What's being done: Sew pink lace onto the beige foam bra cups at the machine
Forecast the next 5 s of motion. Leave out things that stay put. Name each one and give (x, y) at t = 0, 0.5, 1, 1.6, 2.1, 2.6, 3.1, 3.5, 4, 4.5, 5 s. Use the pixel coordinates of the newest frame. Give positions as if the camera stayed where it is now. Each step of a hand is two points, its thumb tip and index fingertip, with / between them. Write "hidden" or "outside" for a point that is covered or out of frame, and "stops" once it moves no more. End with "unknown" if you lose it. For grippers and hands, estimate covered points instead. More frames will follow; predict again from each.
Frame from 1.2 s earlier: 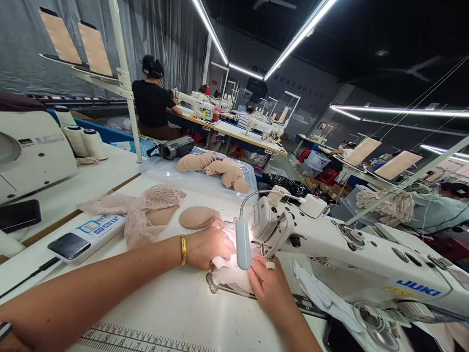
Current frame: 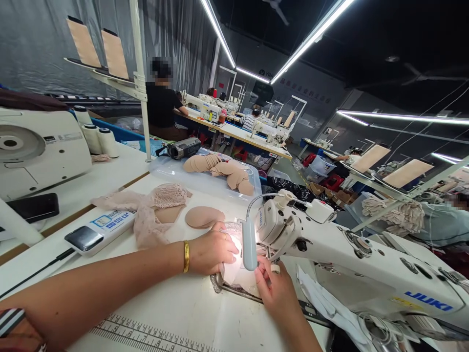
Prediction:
beige foam cup with pink lace: (236, 262) (233, 249) (234, 241) (232, 229) stops
pink lace piece: (150, 228) (150, 228) (150, 228) (150, 228) (166, 321) (164, 334) (157, 345) outside (175, 314) (175, 314) outside
beige foam cup: (169, 213) (169, 213) (169, 213) (169, 213) (169, 213) (169, 213) (169, 213) (169, 213) (168, 220) (203, 267) (207, 312)
left hand: (220, 259)/(225, 264) (226, 281)/(219, 285) (229, 265)/(226, 270) (194, 294)/(201, 268) (166, 282)/(163, 267) (175, 299)/(160, 287) (179, 303)/(156, 289) (185, 298)/(161, 289) (162, 230)/(170, 221) (183, 257)/(181, 259) outside/(197, 331)
right hand: (259, 268)/(255, 270) (248, 284)/(240, 288) (252, 272)/(244, 276) (250, 278)/(243, 273) (210, 305)/(204, 294) (197, 301)/(205, 299) (199, 299)/(201, 291) (180, 336)/(198, 321) (211, 281)/(217, 281) (232, 274)/(224, 269) (204, 346)/(198, 326)

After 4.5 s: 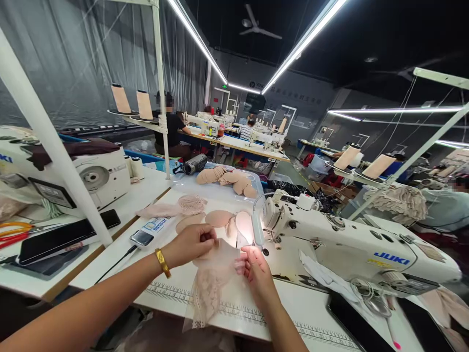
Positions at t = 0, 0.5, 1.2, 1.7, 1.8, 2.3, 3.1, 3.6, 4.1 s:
pink lace piece: (213, 281) (219, 309) (224, 238) (224, 240) (224, 240) (224, 240) (234, 244) (235, 241) (220, 252)
beige foam cup: (224, 256) (233, 285) (239, 262) (243, 262) (243, 263) (244, 261) (248, 258) (246, 251) (230, 260)
left hand: (214, 240)/(212, 243) (226, 300)/(231, 281) (231, 261)/(231, 263) (238, 258)/(236, 261) (240, 259)/(238, 261) (243, 259)/(241, 260) (248, 249)/(244, 251) (244, 242)/(246, 243) (204, 251)/(206, 240)
right hand: (248, 249)/(242, 250) (237, 285)/(232, 275) (250, 261)/(241, 262) (259, 263)/(247, 263) (259, 264)/(247, 263) (260, 262)/(249, 260) (263, 253)/(259, 259) (262, 252)/(257, 256) (241, 254)/(246, 243)

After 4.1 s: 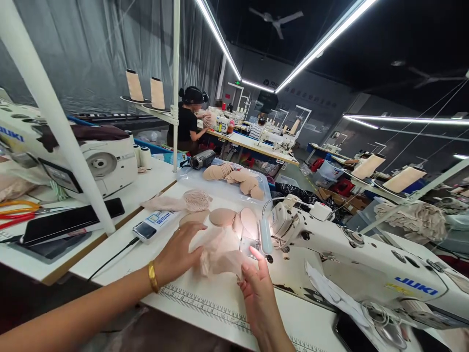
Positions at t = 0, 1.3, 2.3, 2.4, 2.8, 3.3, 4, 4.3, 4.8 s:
pink lace piece: (221, 252) (234, 282) (248, 287) (249, 285) (250, 282) (251, 276) (252, 267) (254, 264) (256, 261)
beige foam cup: (232, 261) (241, 296) (251, 266) (252, 265) (254, 263) (254, 259) (255, 253) stops
left hand: (206, 251)/(209, 239) (241, 265)/(244, 265) (240, 279)/(239, 277) (242, 276)/(240, 276) (244, 273)/(242, 273) (243, 264)/(238, 263) (235, 250)/(237, 257) (236, 247)/(238, 256) (251, 249)/(250, 256)
right hand: (246, 260)/(251, 247) (251, 295)/(264, 272) (265, 264)/(254, 264) (266, 264)/(255, 262) (268, 264)/(258, 262) (269, 264)/(258, 261) (265, 273)/(256, 273) (270, 268)/(261, 269) (279, 261)/(268, 251)

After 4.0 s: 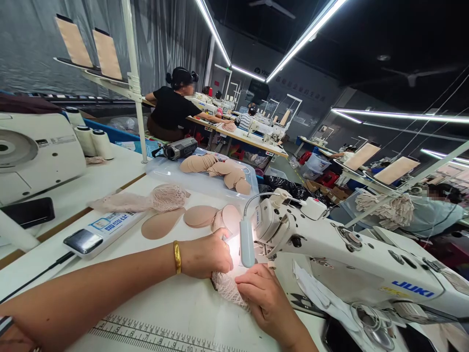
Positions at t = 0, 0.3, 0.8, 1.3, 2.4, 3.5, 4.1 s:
pink lace piece: (230, 282) (233, 277) (237, 271) (236, 265) (236, 266) (236, 263) (232, 245)
beige foam cup: (234, 264) (235, 262) (237, 259) (236, 255) (237, 256) (236, 252) (233, 240)
left hand: (211, 260)/(212, 271) (213, 257)/(214, 269) (232, 256)/(231, 265) (226, 268)/(227, 264) (224, 259)/(226, 266) (225, 260)/(228, 265) (228, 269)/(223, 276)
right hand: (247, 289)/(234, 290) (253, 280)/(241, 283) (263, 269)/(251, 258) (263, 274)/(251, 255) (259, 272)/(243, 253) (259, 270)/(247, 258) (256, 278)/(241, 275)

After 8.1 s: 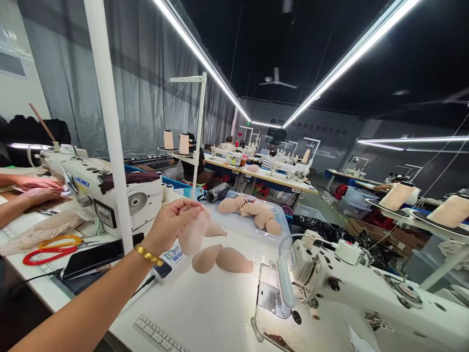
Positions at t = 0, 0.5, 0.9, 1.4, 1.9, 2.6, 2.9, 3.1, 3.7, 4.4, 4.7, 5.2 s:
pink lace piece: (213, 229) (228, 290) (239, 295) (247, 304) (242, 340) outside (243, 345) (239, 342) (246, 340) (253, 336) (253, 280) (258, 284)
pink lace piece: (192, 233) outside outside (184, 285) (185, 261) stops
beige foam cup: (234, 260) (234, 260) (234, 260) (234, 260) (234, 260) (234, 260) (234, 260) (241, 261) (244, 255) (262, 311) (261, 308) (269, 311)
black thread snips: hidden hidden (273, 337) outside outside stops
left hand: (203, 209)/(201, 208) (250, 347)/(262, 334) (263, 349)/(275, 319) (217, 255)/(223, 239) (259, 302)/(239, 309) (259, 336)/(261, 310) (256, 294)/(248, 316) (245, 273)/(246, 268) (247, 250)/(247, 258) (253, 318)/(257, 311) (252, 319)/(251, 320) (261, 308)/(259, 316)

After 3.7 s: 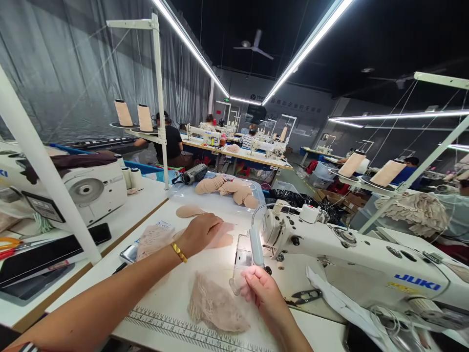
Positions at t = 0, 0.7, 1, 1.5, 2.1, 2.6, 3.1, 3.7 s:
pink lace piece: (218, 302) (223, 298) (225, 252) (232, 254) (234, 256) (240, 257) (236, 252) (210, 283)
beige foam cup: (220, 232) (235, 275) (235, 271) (244, 269) (246, 269) (249, 270) (246, 263) (222, 297)
left hand: (220, 227)/(222, 234) (226, 283)/(230, 276) (226, 284)/(225, 285) (236, 272)/(234, 280) (244, 272)/(240, 276) (249, 266)/(252, 270) (247, 260)/(247, 261) (226, 298)/(233, 300)
right hand: (246, 271)/(243, 277) (249, 285)/(243, 283) (250, 278)/(239, 276) (262, 281)/(250, 276) (265, 278)/(252, 276) (266, 275)/(259, 279) (265, 274)/(257, 276) (238, 298)/(245, 277)

